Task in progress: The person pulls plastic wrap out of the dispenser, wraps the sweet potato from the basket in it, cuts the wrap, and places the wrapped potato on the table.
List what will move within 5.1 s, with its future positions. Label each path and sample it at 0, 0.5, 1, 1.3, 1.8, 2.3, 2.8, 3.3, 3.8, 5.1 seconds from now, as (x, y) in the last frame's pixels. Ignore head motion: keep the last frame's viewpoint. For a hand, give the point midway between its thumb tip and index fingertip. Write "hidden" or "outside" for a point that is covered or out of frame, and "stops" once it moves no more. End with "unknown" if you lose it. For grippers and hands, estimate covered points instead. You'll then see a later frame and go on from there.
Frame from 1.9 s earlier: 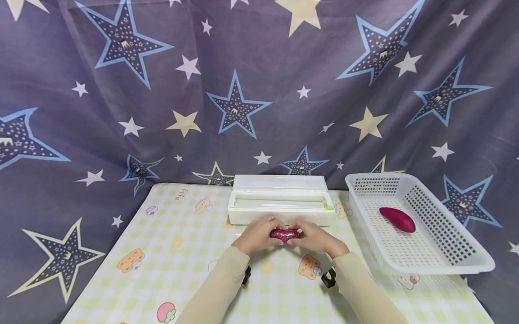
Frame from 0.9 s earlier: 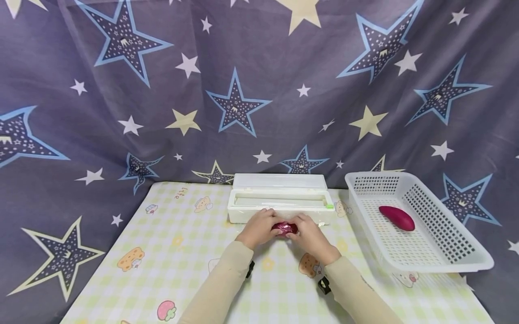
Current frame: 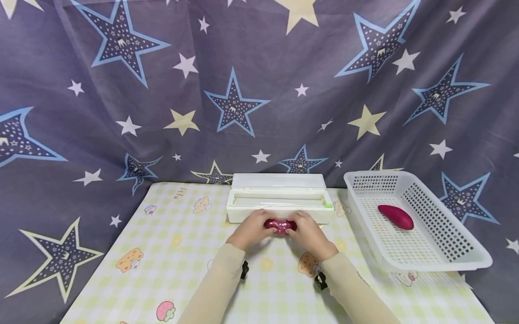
green slide cutter: (328, 205) (328, 205) (328, 205) (328, 205) (328, 205) (328, 205) (328, 207) (326, 206) (321, 206) (312, 206)
left hand: (269, 222) (242, 207) (229, 197) stops
right hand: (280, 224) (280, 224) (279, 223) (280, 223) (284, 216) (309, 200) (316, 205) (316, 207) (313, 207) (304, 204)

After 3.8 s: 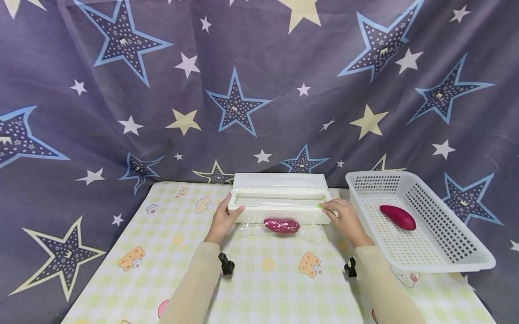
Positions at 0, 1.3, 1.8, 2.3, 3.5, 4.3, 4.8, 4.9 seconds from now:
green slide cutter: (323, 206) (314, 206) (313, 206) (305, 206) (285, 205) (273, 205) (263, 205) (262, 205)
right hand: (315, 208) (306, 204) (305, 204) (295, 204) (277, 205) (267, 204) (257, 204) (255, 204)

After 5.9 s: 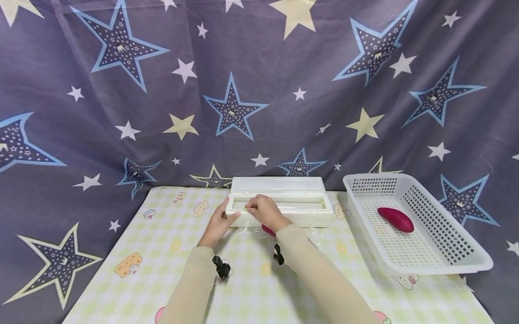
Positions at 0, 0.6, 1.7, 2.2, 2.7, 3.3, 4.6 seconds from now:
green slide cutter: (247, 209) (237, 209) (230, 208) stops
right hand: (241, 208) (231, 207) (223, 207) (234, 204) (253, 208) (268, 210) (282, 227)

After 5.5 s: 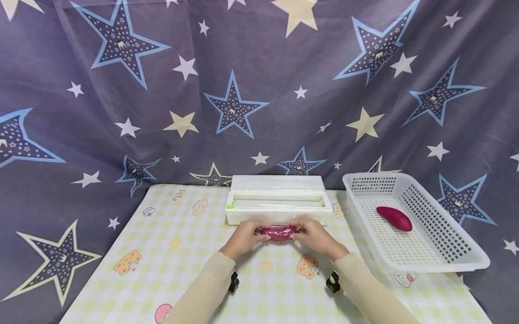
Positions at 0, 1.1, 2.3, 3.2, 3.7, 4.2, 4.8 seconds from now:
purple sweet potato in plastic wrap: (279, 233) (279, 238) (279, 243) (281, 254) stops
left hand: (264, 232) (262, 232) (261, 235) (262, 246) (269, 249) stops
right hand: (284, 229) (282, 232) (283, 235) (284, 243) (284, 243) (285, 244) (285, 239)

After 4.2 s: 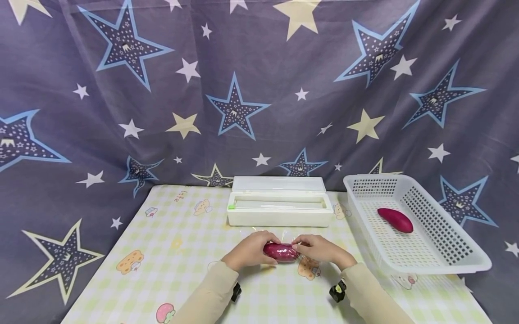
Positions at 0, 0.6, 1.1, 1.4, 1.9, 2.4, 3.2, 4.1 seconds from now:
purple sweet potato in plastic wrap: (281, 252) (281, 251) (281, 249) (280, 246) (278, 244) (278, 241) (279, 239) (281, 244)
left hand: (272, 252) (273, 251) (273, 249) (271, 247) (267, 249) (268, 238) (272, 236) (272, 240)
right hand: (286, 244) (286, 239) (281, 249) (279, 246) (279, 241) (278, 237) (279, 234) (274, 235)

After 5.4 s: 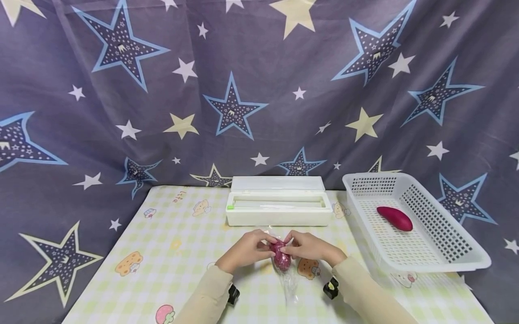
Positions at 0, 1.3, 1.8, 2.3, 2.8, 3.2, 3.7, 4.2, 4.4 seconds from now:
left hand: (269, 247) (275, 277) (279, 266) (275, 254) (273, 249) (269, 243) stops

